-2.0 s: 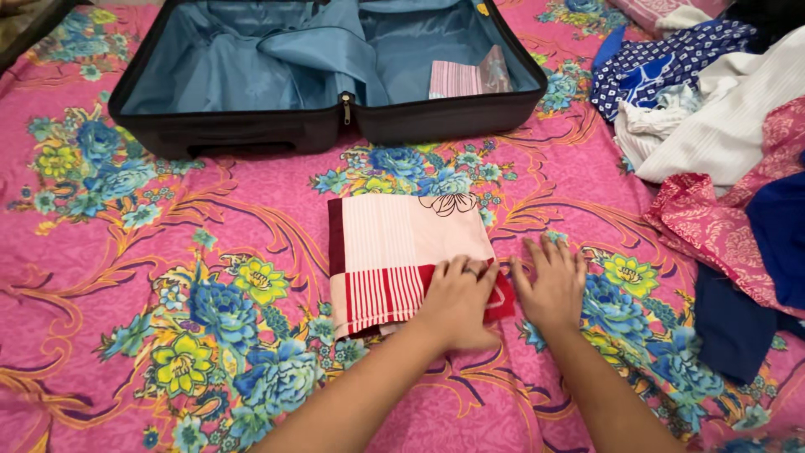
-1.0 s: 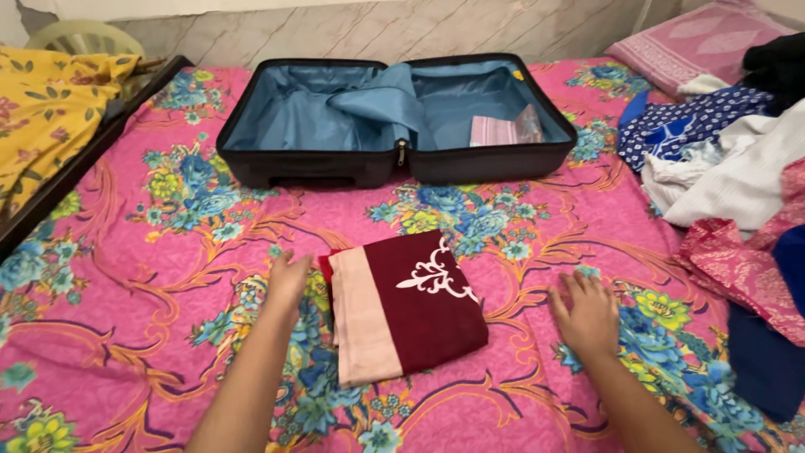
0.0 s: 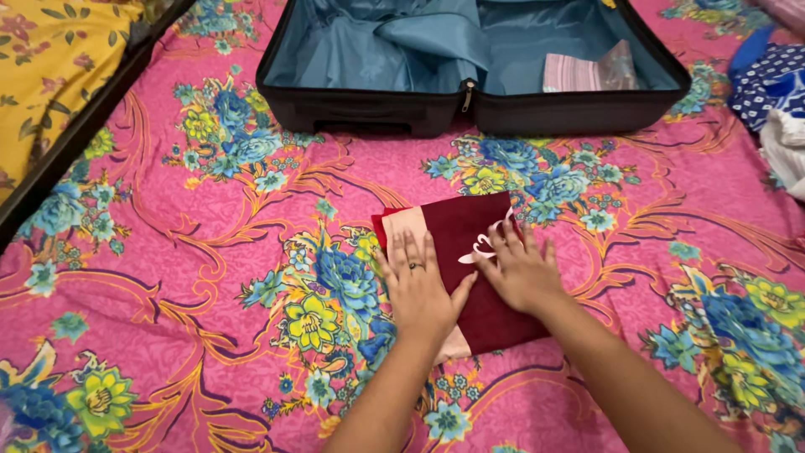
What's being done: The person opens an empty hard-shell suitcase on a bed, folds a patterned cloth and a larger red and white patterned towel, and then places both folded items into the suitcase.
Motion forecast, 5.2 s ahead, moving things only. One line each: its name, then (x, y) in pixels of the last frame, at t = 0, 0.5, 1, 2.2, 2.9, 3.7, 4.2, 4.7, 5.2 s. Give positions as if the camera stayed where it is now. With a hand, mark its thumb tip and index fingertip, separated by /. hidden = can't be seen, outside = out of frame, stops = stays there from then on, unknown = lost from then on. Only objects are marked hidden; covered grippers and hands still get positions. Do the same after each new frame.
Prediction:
red, maroon and white patterned towel: (463, 273) (466, 276) (460, 278) (457, 295) (645, 170) outside outside outside outside
black hard-shell suitcase with blue lining: (469, 53) (469, 53) (469, 53) (469, 53) (469, 53) (458, 38) (468, 25) (470, 64) (457, 63)
left hand: (471, 276)/(421, 231) (474, 277)/(421, 230) (474, 288)/(419, 237) (433, 251)/(449, 238) (485, 164)/(469, 123) (458, 122)/(432, 106) (474, 105)/(444, 98) (509, 64)/(495, 18) (416, 39)/(401, 50)
right hand: (475, 262)/(491, 227) (483, 238)/(505, 202) (519, 314)/(538, 270) (424, 246)/(428, 186) (718, 98)/(683, 121) outside outside outside outside

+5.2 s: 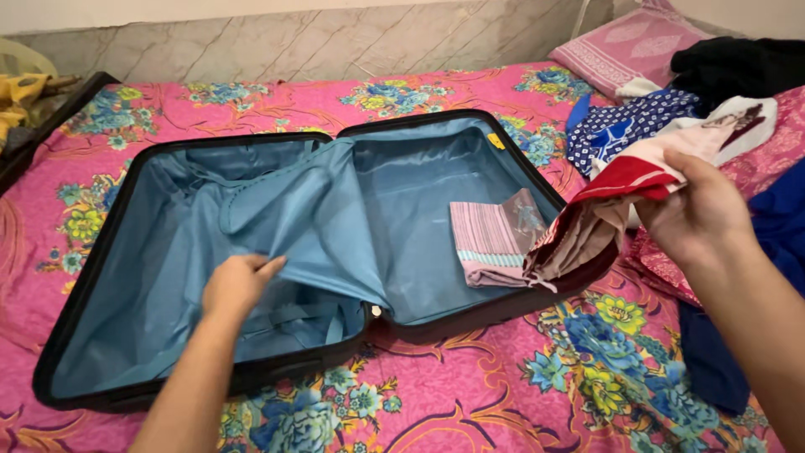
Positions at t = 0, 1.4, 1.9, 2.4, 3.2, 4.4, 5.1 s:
red, maroon and white patterned towel: (635, 182) (431, 246) (434, 244) (442, 264) (438, 262) (433, 259) (426, 265)
left hand: (284, 260)/(270, 266) (424, 280)/(414, 235) (432, 291)/(441, 273) (458, 295)/(423, 243) (444, 316)/(424, 239) (438, 316)/(420, 238) (403, 312)/(384, 282)
right hand: (672, 154)/(660, 143) (483, 244)/(502, 232) (475, 266)/(492, 245) (488, 254)/(504, 255) (470, 235)/(471, 230) (424, 258)/(425, 220) (458, 319)/(463, 305)

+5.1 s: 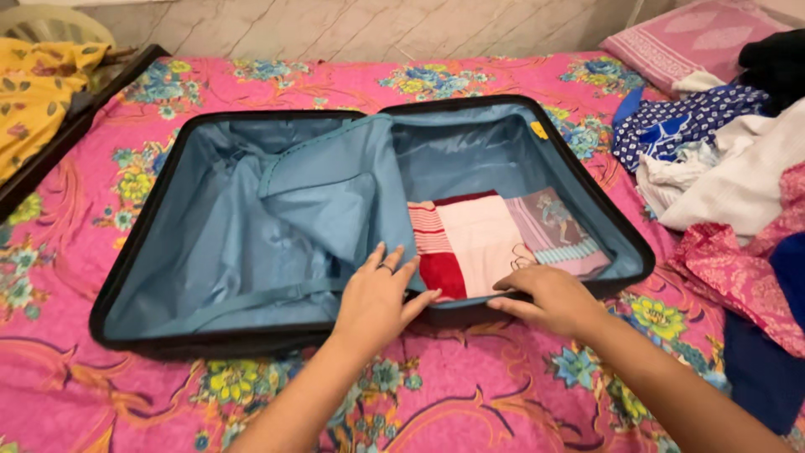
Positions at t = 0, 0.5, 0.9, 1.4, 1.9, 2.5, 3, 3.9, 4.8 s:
black hard-shell suitcase with blue lining: (384, 220) (382, 220) (374, 232) (376, 268) (371, 297) (375, 354) stops
royal blue leggings: (791, 274) (791, 274) (791, 274) (791, 274) (791, 274) (791, 274) outside outside (250, 400)
left hand: (436, 293)/(417, 259) (430, 323)/(404, 272) (431, 334)/(408, 281) (413, 346)/(394, 297) (407, 378)/(389, 301) outside outside outside outside
right hand: (494, 306)/(498, 291) (480, 321)/(510, 259) (473, 322)/(504, 255) (461, 336)/(494, 272) (469, 374)/(503, 309) outside outside outside outside

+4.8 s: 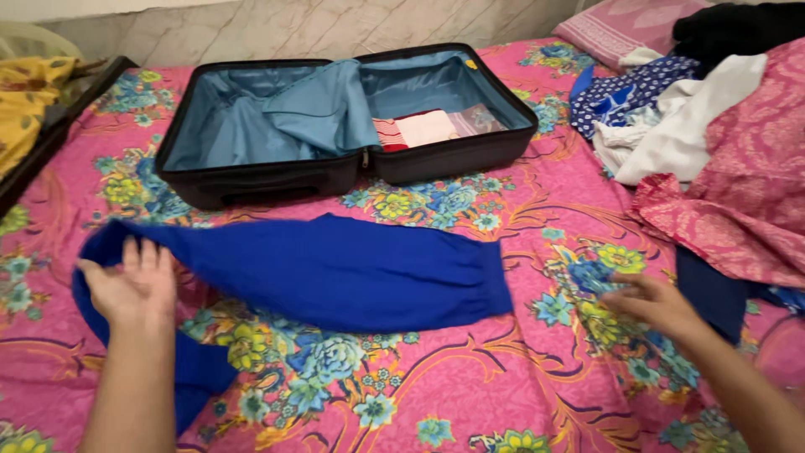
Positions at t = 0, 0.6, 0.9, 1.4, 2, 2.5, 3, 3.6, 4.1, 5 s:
royal blue leggings: (277, 267) (285, 267) (336, 271) (357, 302) (365, 267) (361, 261) (358, 240) (356, 261) (357, 281) (376, 303)
left hand: (93, 263)/(132, 241) (317, 321)/(305, 268) (259, 302)/(263, 275) (224, 257)/(217, 251) (352, 287)/(344, 267) (334, 257)/(331, 258) (405, 291)/(401, 268) (400, 343)/(412, 317) (445, 332)/(451, 317) (476, 352)/(450, 282)
right hand: (612, 296)/(609, 280) (506, 255)/(510, 252) (588, 214)/(592, 190) (644, 241)/(653, 248) (542, 273)/(560, 252) (541, 266)/(555, 247) (541, 265)/(553, 247) (544, 272)/(589, 245) (589, 264)/(624, 261) (638, 278)/(645, 281)

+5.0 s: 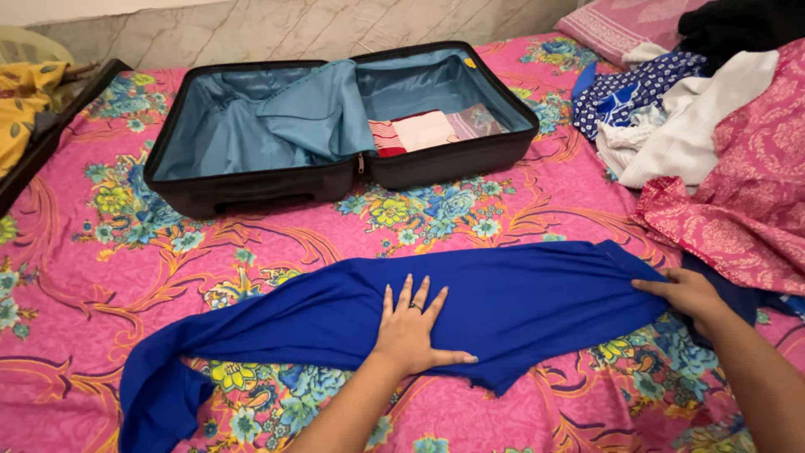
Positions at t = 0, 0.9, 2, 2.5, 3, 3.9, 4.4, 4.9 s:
royal blue leggings: (365, 312) (348, 315) (455, 280) (444, 283) (447, 281) (428, 286) (426, 285) (433, 291)
left hand: (468, 363)/(442, 289) (472, 372)/(416, 294) (234, 354)/(223, 332) (199, 261)/(163, 258) (230, 284)/(213, 317) (241, 336)/(227, 317) (199, 318)/(190, 324) (204, 297)/(179, 329)
right hand: (635, 284)/(642, 286) (497, 272)/(517, 272) (682, 287)/(694, 271) (495, 291)/(508, 260) (479, 297)/(498, 264) (404, 318)/(395, 295) (400, 328)/(399, 320) (448, 340)/(440, 311)

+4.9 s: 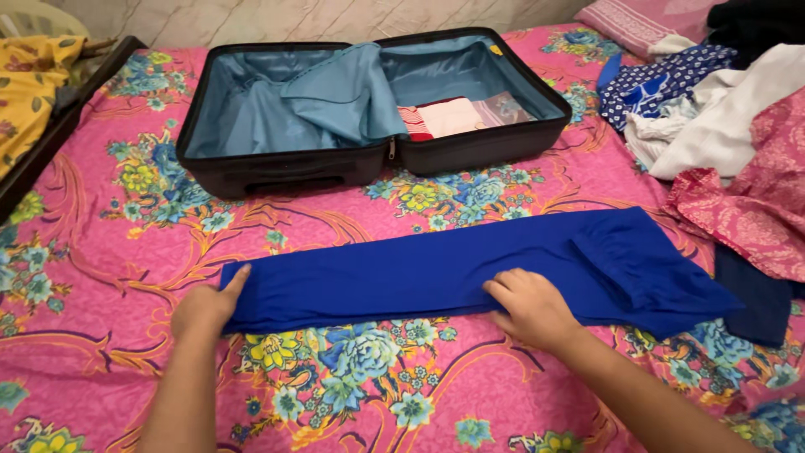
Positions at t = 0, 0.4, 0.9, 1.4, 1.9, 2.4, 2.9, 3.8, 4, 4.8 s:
royal blue leggings: (472, 269) (469, 265) (476, 265) (477, 269) (483, 266) (543, 265) (541, 266) (426, 299) stops
left hand: (240, 273)/(214, 304) (236, 272)/(224, 294) (236, 269)/(216, 281) (234, 273)/(221, 293) (230, 258)/(238, 266) (469, 235)/(457, 224) (399, 276)/(386, 263) (273, 325)/(244, 296) (352, 306)/(302, 274) (381, 313)/(324, 272)
right hand: (490, 317)/(483, 288) (515, 305)/(516, 289) (539, 318)/(535, 305) (535, 332)/(541, 309) (439, 351)/(428, 302) (440, 347)/(433, 301) (455, 327)/(461, 309) (484, 297)/(505, 270) (494, 299)/(510, 270) (446, 288)/(465, 253)

